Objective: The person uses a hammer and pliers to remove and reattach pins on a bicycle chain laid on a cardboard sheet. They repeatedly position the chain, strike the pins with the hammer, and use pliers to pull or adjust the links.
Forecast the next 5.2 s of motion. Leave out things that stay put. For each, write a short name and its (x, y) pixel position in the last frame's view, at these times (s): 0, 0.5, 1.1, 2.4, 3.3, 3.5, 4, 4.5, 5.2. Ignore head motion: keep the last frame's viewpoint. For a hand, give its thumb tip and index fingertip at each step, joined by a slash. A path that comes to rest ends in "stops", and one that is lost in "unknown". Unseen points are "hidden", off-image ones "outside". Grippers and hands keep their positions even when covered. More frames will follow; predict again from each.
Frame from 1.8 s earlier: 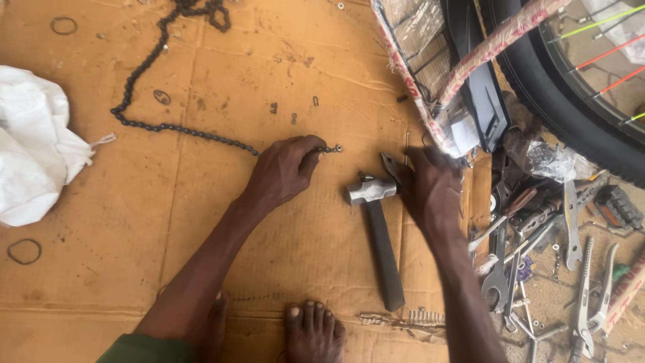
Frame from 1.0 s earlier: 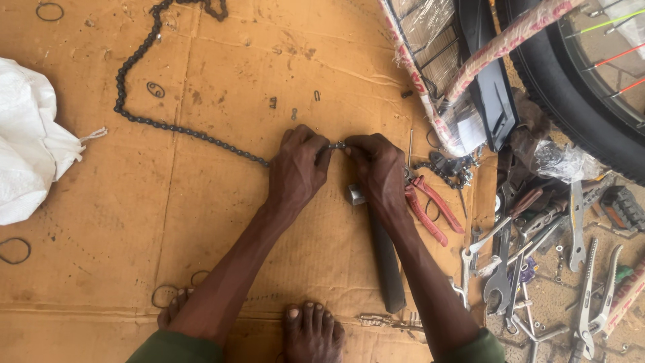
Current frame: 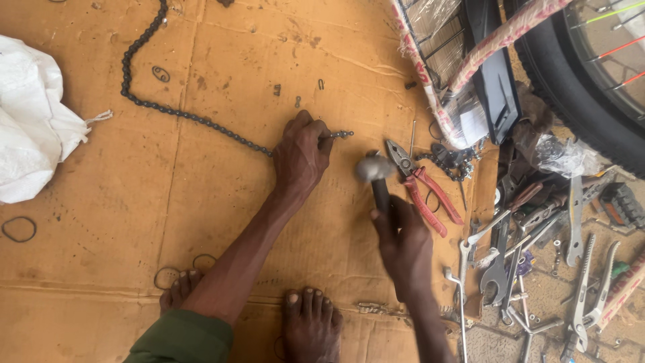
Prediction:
black-handled hammer: (384, 210) (407, 157) (387, 191) (387, 222) (387, 222) (387, 222) (387, 222) (388, 214) (540, 196)
right hand: (372, 211)/(385, 198) (381, 174)/(405, 141) (377, 188)/(398, 157) (324, 120)/(320, 110) (350, 134)/(346, 129) (348, 134)/(346, 130) (351, 133)/(350, 126) (373, 214)/(397, 200) (577, 172)/(588, 143)

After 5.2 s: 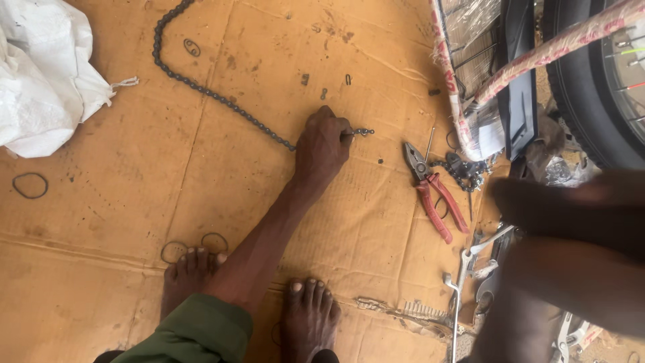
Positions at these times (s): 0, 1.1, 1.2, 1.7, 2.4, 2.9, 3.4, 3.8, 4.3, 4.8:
long bicycle chain: (192, 84) (192, 84) (194, 83) (211, 66) (219, 72) (219, 70) (238, 72) (237, 73) (232, 70) (231, 70)
black-handled hammer: (574, 214) (418, 252) stops
red-handled pliers: (427, 183) (432, 185) (432, 186) (408, 190) (411, 210) (393, 222) (406, 214) (400, 213) (406, 232) (404, 236)
left hand: (350, 135)/(345, 137) (362, 137)/(358, 137) (366, 131)/(361, 131) (387, 95)/(382, 105) (394, 109)/(386, 120) (395, 120)/(357, 147) (393, 142)/(381, 152) (387, 142)/(383, 148) (376, 151)/(372, 157) (368, 164)/(362, 171)
right hand: (609, 196)/(620, 169) (421, 196)/(440, 184) (417, 203)/(435, 184) (393, 232)/(384, 192) (422, 241)/(363, 211) (368, 271)/(363, 259) (380, 239)/(385, 233) (374, 253)/(365, 223) (406, 273)/(380, 231) (410, 279)/(380, 247)

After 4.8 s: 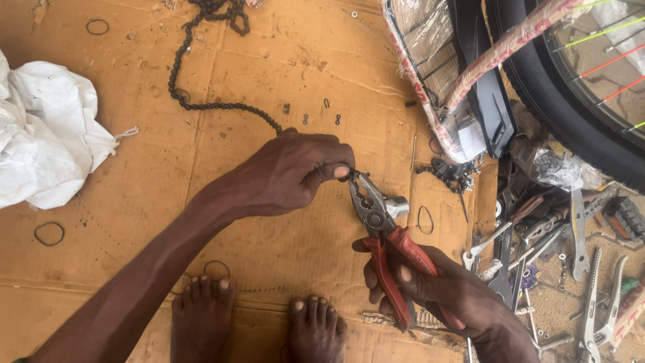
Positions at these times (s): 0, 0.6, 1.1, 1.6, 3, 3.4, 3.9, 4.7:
red-handled pliers: (384, 237) (376, 243) (433, 197) (425, 179) (420, 185) (416, 183) (416, 179) (319, 181)
left hand: (340, 173)/(337, 181) (343, 171)/(325, 182) (336, 134)/(335, 148) (320, 151)/(322, 150) (327, 165)/(326, 161) (327, 156)/(322, 155) (305, 144)/(303, 143) (307, 150)/(306, 146)
right hand: (398, 280)/(371, 254) (393, 289)/(361, 251) (404, 223)/(402, 200) (409, 204)/(432, 172) (394, 150)/(406, 149) (434, 205)/(449, 196) (416, 201)/(437, 203) (340, 202)/(346, 200)

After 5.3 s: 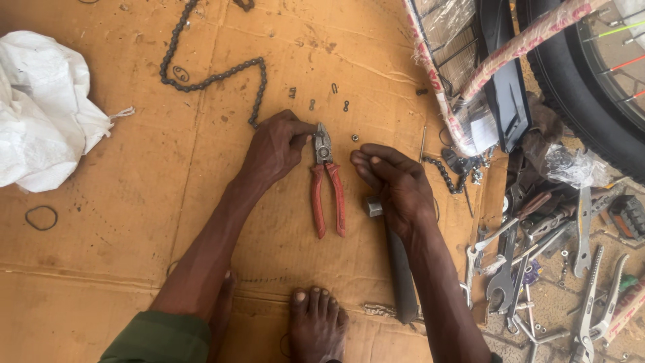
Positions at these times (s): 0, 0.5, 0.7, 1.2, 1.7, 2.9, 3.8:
black-handled hammer: (397, 252) (397, 252) (397, 252) (397, 252) (397, 252) (363, 161) (392, 248)
short piece of bicycle chain: (445, 176) (445, 176) (445, 176) (445, 176) (445, 176) (445, 176) (441, 164)
right hand: (375, 159)/(365, 149) (350, 122)/(344, 111) (327, 118)/(329, 116) (316, 125)/(312, 114) (396, 185)/(412, 177) (351, 163)/(357, 131) (451, 156)/(447, 145)

